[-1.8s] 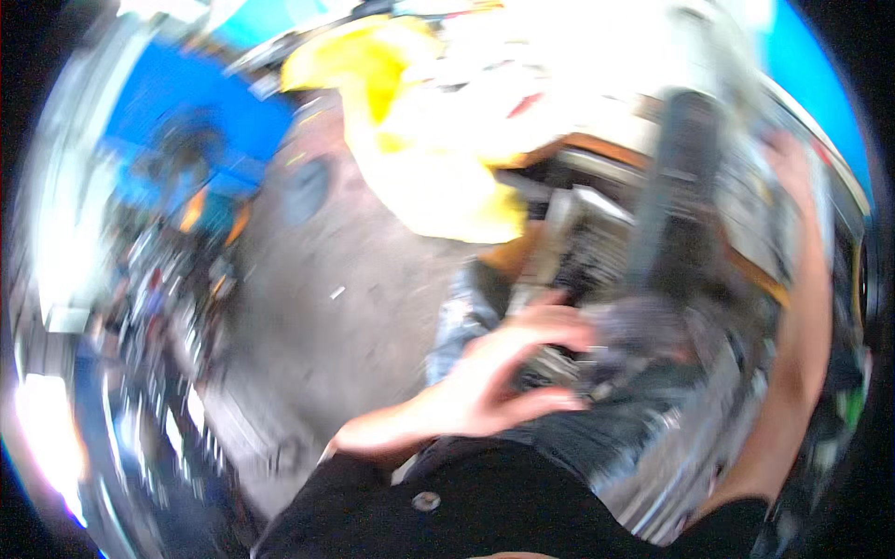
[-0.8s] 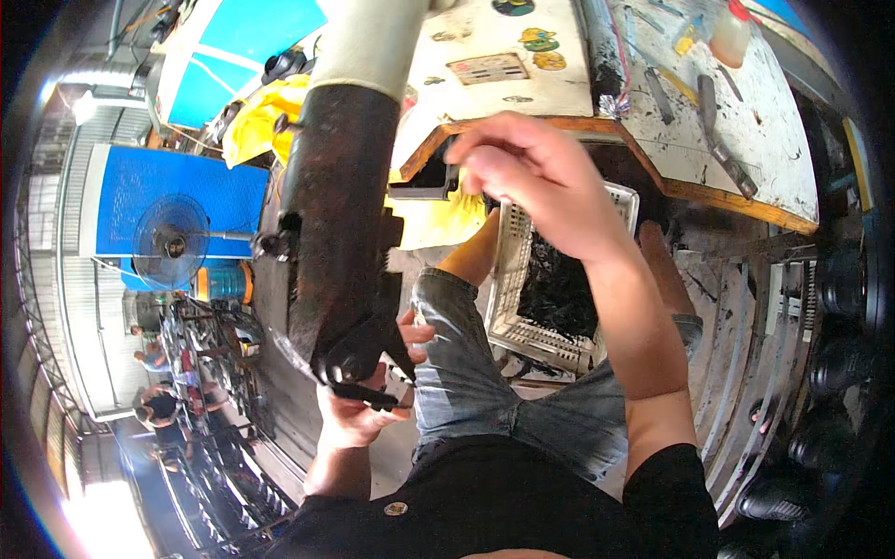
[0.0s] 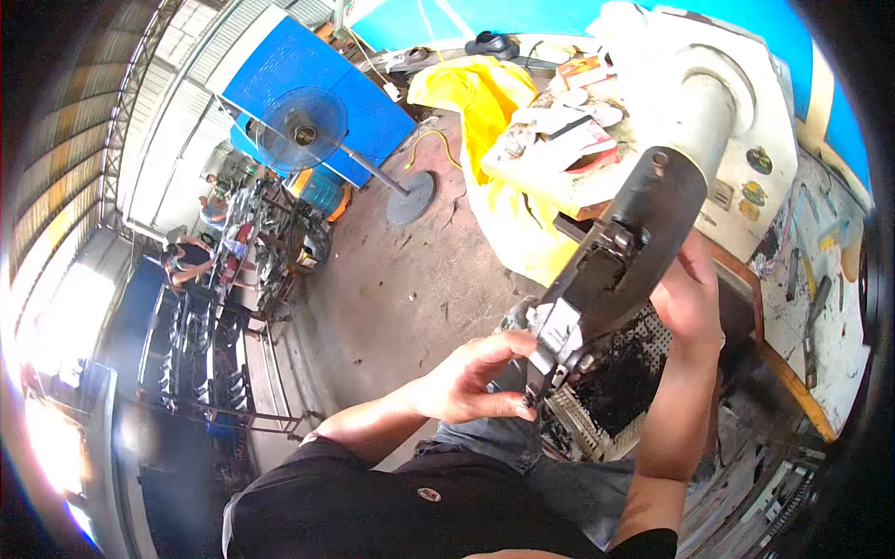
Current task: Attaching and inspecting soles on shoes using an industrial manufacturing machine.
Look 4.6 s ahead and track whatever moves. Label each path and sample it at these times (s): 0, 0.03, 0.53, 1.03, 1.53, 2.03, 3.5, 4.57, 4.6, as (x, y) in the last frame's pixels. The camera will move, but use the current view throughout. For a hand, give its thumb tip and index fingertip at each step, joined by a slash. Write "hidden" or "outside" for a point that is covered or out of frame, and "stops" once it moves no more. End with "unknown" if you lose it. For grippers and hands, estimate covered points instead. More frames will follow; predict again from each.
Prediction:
left hand: (519, 414)/(551, 343) (520, 416)/(552, 345) (534, 421)/(560, 357) (534, 418)/(557, 353) (523, 427)/(554, 359) (522, 419)/(539, 386) (520, 415)/(533, 366) (567, 352)/(579, 343) (575, 352)/(588, 342)
right hand: (650, 245)/(632, 219) (650, 243)/(633, 218) (679, 237)/(654, 206) (658, 237)/(649, 198) (666, 240)/(650, 204) (643, 225)/(603, 230) (652, 236)/(624, 258) (784, 74)/(778, 53) (779, 78)/(770, 52)

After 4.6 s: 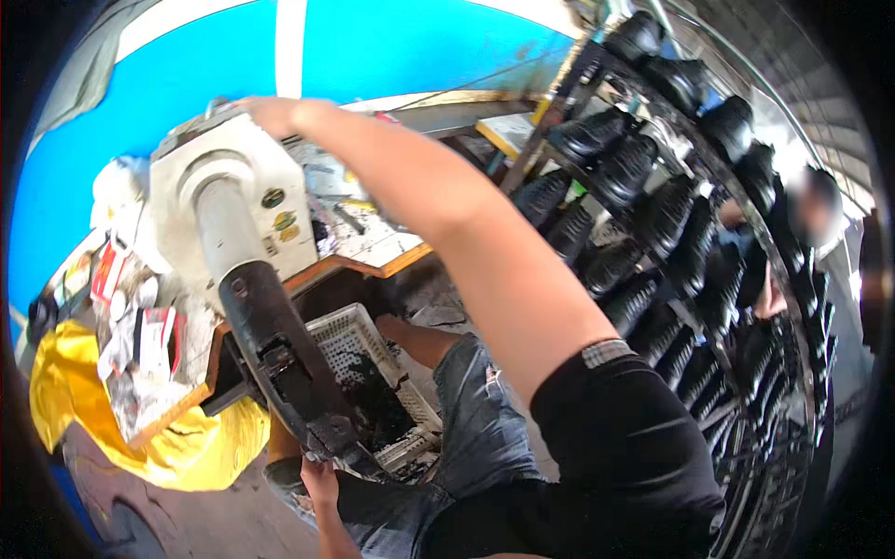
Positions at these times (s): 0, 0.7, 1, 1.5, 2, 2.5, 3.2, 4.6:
black leather shoe: hidden (760, 382) (760, 382) (751, 340) (697, 406) (433, 423) (427, 410) (361, 458)
left hand: (327, 460)/(319, 446) (325, 425)/(326, 417) (323, 453)/(320, 444) (333, 443)/(329, 436) (411, 461)/(400, 441) (395, 493)/(331, 466) (392, 488)/(312, 476) (363, 505)/(280, 486)
right hand: (231, 136)/(218, 121) (258, 108)/(252, 96) (437, 192)/(427, 193) (735, 379)/(760, 353) (723, 447)/(751, 411) (524, 377)/(497, 350) (508, 339)/(487, 318) (387, 471)/(355, 425)

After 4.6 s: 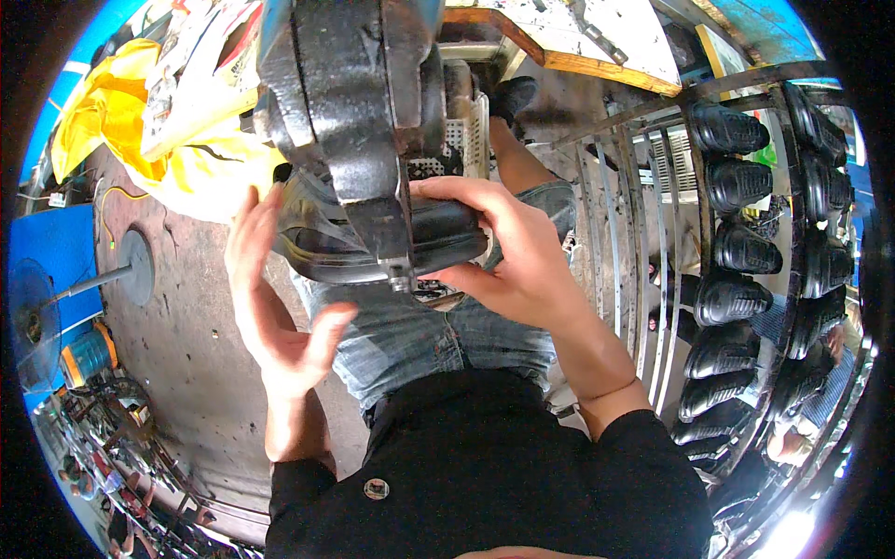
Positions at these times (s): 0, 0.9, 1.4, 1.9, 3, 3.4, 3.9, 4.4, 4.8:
black leather shoe: (406, 235) (438, 229) (442, 223) (454, 225) (523, 205) (536, 201) (401, 236) (375, 244) (413, 258)
left hand: (359, 302)/(266, 215) (413, 292)/(372, 213) (420, 308)/(390, 214) (444, 307)/(409, 212) (386, 272)/(373, 215) (363, 269)/(355, 207) (263, 277)/(273, 233) (382, 312)/(320, 196) (398, 303)/(368, 219)
right hand: (424, 275)/(431, 187) (467, 276)/(486, 161) (458, 255)/(474, 165) (476, 251)/(490, 170) (583, 237)/(614, 145) (622, 255)/(705, 154) (520, 308)/(584, 161) (438, 309)/(455, 172) (419, 329)/(408, 173)

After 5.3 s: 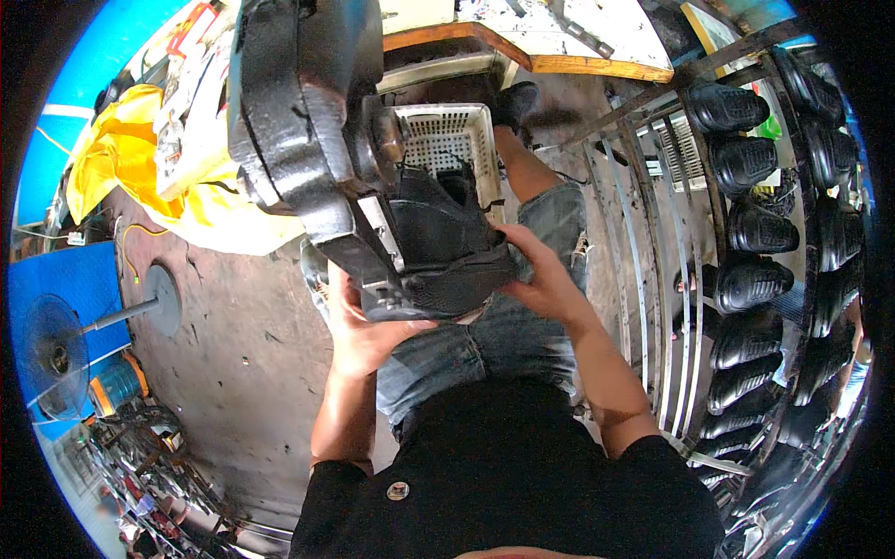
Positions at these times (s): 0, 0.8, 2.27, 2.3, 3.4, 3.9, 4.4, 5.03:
black leather shoe: (434, 252) (385, 259) (389, 286) (392, 287) (431, 299) (432, 281) (450, 294) (435, 255)
left hand: (437, 324)/(369, 239) (332, 308)/(307, 263) (305, 271)/(335, 248) (311, 266)/(344, 244) (417, 334)/(355, 260) (412, 294)/(390, 259) (447, 325)/(452, 245) (432, 312)/(397, 235)
right hand: (495, 286)/(490, 221) (497, 267)/(482, 212) (447, 259)/(450, 189) (446, 273)/(445, 195) (462, 313)/(455, 236) (446, 304)/(465, 244) (463, 322)/(465, 242) (434, 298)/(438, 210)

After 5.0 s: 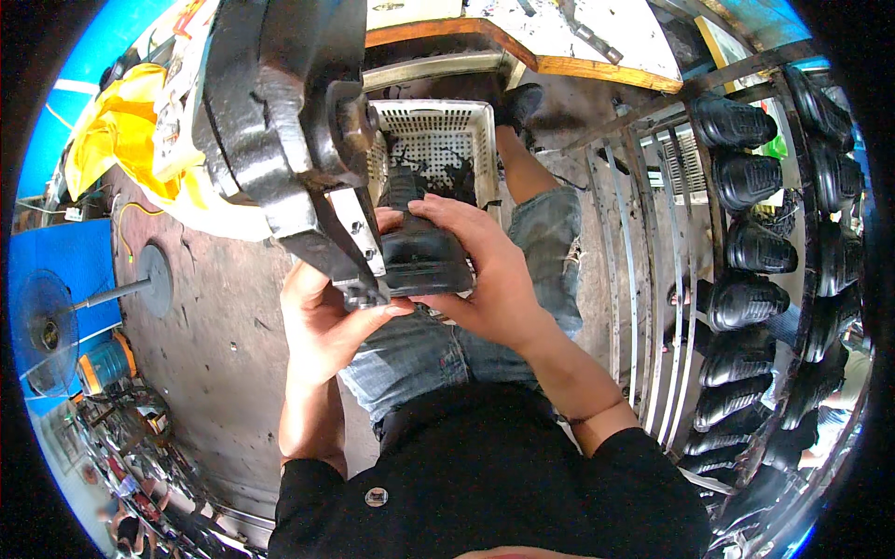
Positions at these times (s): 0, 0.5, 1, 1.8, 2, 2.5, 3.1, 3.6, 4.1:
black leather shoe: (422, 252) (428, 245) (438, 239) (519, 231) (522, 222) (544, 221) (488, 217) (627, 333) (735, 512)
left hand: (415, 310)/(384, 229) (402, 307)/(373, 239) (391, 298)/(365, 236) (440, 312)/(414, 212) (436, 306)/(406, 207) (400, 297)/(367, 206) (303, 270)/(338, 214) (528, 396)/(544, 381) (564, 439)/(591, 432)
right hand: (419, 295)/(428, 206) (446, 293)/(425, 199) (479, 288)/(422, 197) (591, 260)/(623, 186) (599, 249)/(630, 176) (625, 258)/(676, 167) (569, 276)/(624, 184) (675, 361)/(680, 311) (746, 525)/(752, 516)

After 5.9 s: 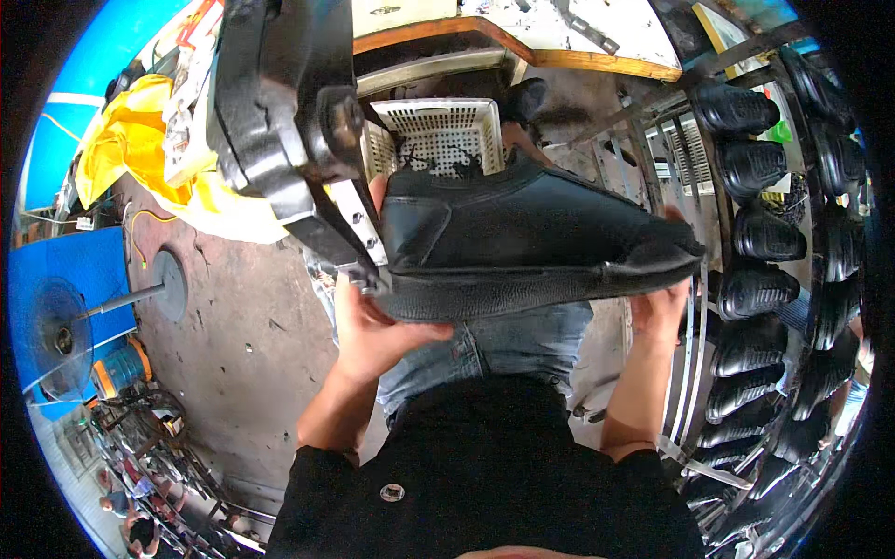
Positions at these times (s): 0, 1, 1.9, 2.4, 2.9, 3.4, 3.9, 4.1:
black leather shoe: (524, 245) (402, 236) (419, 246) (419, 234) (461, 233) (496, 225) (528, 209) (524, 209)
left hand: (453, 311)/(371, 185) (283, 303)/(244, 225) (407, 281)/(375, 201) (410, 299)/(380, 223) (420, 304)/(397, 210) (425, 289)/(395, 201) (389, 281)/(365, 204) (374, 277)/(363, 204)
right hand: (646, 281)/(666, 212) (520, 280)/(562, 175) (427, 285)/(430, 195) (444, 278)/(458, 175) (507, 266)/(506, 180) (571, 253)/(578, 160) (628, 247)/(676, 121) (645, 261)/(696, 132)

